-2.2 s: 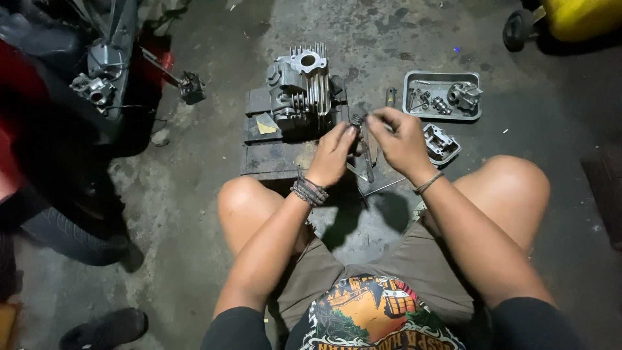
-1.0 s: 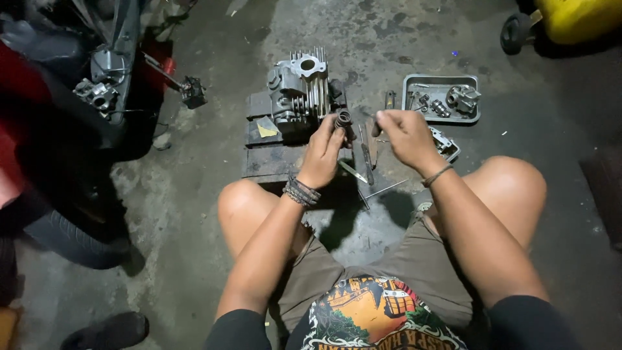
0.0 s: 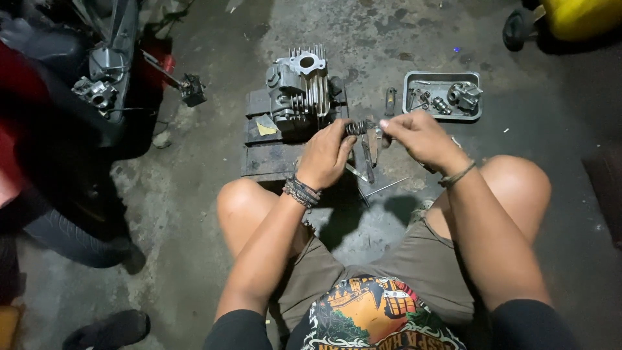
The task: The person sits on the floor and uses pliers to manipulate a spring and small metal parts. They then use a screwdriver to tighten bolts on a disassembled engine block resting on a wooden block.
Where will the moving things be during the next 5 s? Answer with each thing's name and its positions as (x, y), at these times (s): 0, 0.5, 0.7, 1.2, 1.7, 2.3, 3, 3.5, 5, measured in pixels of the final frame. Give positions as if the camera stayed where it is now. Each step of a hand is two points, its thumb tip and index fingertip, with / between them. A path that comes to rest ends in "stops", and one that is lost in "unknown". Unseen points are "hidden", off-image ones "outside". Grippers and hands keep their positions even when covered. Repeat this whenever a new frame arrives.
left hand: (351, 138)/(352, 127) (356, 140)/(350, 139) (352, 138)/(350, 133) (355, 136)/(347, 145) (344, 128)/(346, 150) (348, 129)/(347, 149) (353, 134)/(347, 151) (347, 127)/(345, 147) (351, 148)/(347, 138)
right hand: (385, 125)/(397, 149) (394, 117)/(399, 139) (382, 129)/(389, 156) (383, 141)/(386, 147) (381, 136)/(380, 135) (382, 133)/(381, 142) (381, 139)/(389, 134) (383, 140)/(374, 129) (387, 128)/(384, 135)

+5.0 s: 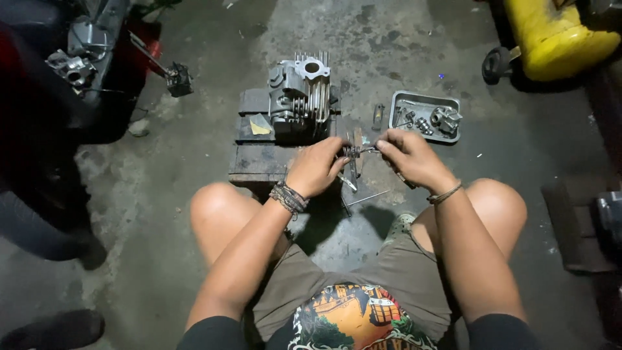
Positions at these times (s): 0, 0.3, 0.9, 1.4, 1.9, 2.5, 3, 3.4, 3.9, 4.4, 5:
right hand: (381, 145)/(378, 151) (374, 160)/(375, 151) (371, 154)/(383, 161) (373, 154)/(379, 154) (377, 152)/(385, 167) (373, 156)/(383, 167) (376, 154)/(390, 158) (376, 156)/(381, 153) (373, 157)/(376, 151) (373, 156)/(378, 163) (374, 148)/(381, 163)

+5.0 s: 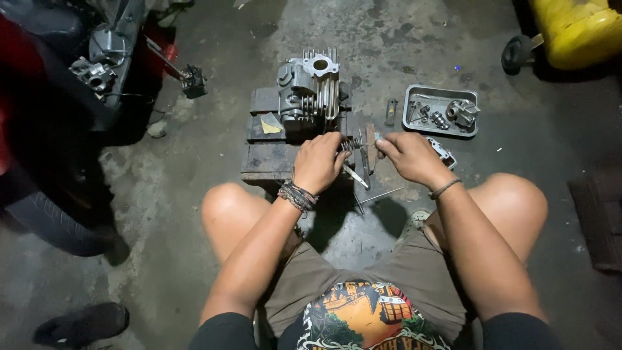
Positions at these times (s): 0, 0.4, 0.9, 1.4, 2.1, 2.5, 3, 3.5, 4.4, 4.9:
dark metal coil spring: (350, 144) (348, 139) (347, 138) (349, 140) (350, 136) (351, 135) (350, 137) (353, 138) (349, 134) (340, 132)
left hand: (345, 154)/(340, 145) (346, 150)/(341, 138) (345, 149)/(339, 138) (347, 149)/(341, 138) (348, 147)/(341, 137) (346, 147)/(341, 135) (346, 147)/(342, 136) (347, 147)/(343, 137) (345, 144)/(343, 130) (342, 138)/(337, 134)
right hand: (381, 142)/(389, 158) (381, 145)/(388, 142) (376, 151)/(382, 144) (378, 148)/(389, 149) (378, 140)/(388, 146) (378, 140)/(379, 158) (379, 146)/(387, 144) (380, 142)/(394, 151) (382, 140)/(383, 159) (375, 142)/(374, 137)

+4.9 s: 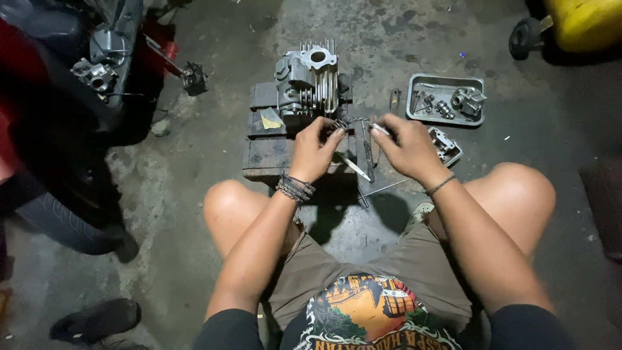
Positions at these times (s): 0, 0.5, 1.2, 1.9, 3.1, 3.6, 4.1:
dark metal coil spring: (339, 125) (344, 126) (358, 142) (358, 143) (357, 135) stops
thin bent silver metal tool: (377, 127) (392, 115) (401, 114) (399, 119) (388, 129) (398, 115) (386, 128)
left hand: (341, 132)/(336, 128) (343, 135)/(341, 120) (355, 150)/(355, 135) (354, 152)/(354, 137) (355, 148)/(349, 137) stops
right hand: (375, 134)/(374, 129) (399, 120)/(396, 116) (405, 120)/(404, 117) (406, 124)/(403, 124) (392, 135)/(387, 130) (401, 121)/(401, 120) (392, 132)/(388, 131)

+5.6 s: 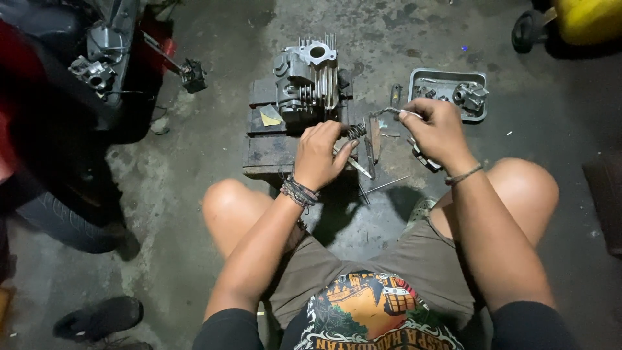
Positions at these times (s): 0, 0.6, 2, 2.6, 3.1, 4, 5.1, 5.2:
thin bent silver metal tool: (399, 112) (395, 117) (397, 120) (398, 112) (397, 117) (391, 122) (399, 108) (392, 109)
right hand: (403, 118)/(402, 118) (400, 121)/(397, 122) (394, 126)/(392, 121) (403, 118)/(400, 117) (397, 121)/(396, 120) (392, 128)/(390, 124) (404, 111)/(398, 108) (404, 114)/(397, 115)

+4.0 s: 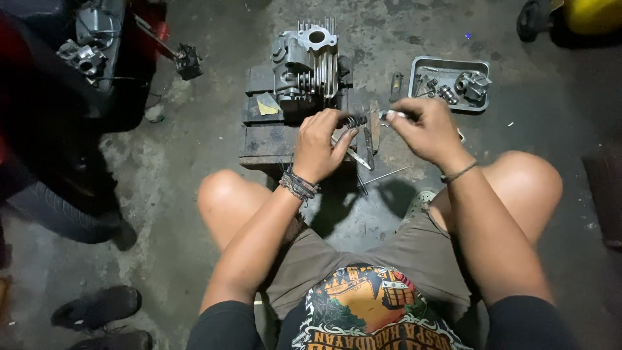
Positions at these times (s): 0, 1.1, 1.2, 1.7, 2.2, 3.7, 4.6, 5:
dark metal coil spring: (356, 121) (355, 118) (355, 116) (355, 116) (347, 108) (354, 116) (350, 113) (337, 105)
thin bent silver metal tool: (392, 114) (401, 99) (394, 100) (388, 112) (401, 97) (388, 107) (394, 109) (378, 124)
left hand: (356, 130)/(350, 117) (355, 129)/(349, 117) (354, 129)/(348, 116) (353, 126)/(349, 115) (347, 120)/(342, 109) (345, 121)/(356, 113) (343, 118)/(350, 118) (335, 112)/(335, 106)
right hand: (393, 120)/(391, 115) (406, 102)/(400, 99) (406, 105)/(398, 106) (393, 116)/(389, 115) (406, 103)/(403, 103) (395, 112)/(390, 109) (395, 117)/(393, 108) (378, 132)/(374, 126)

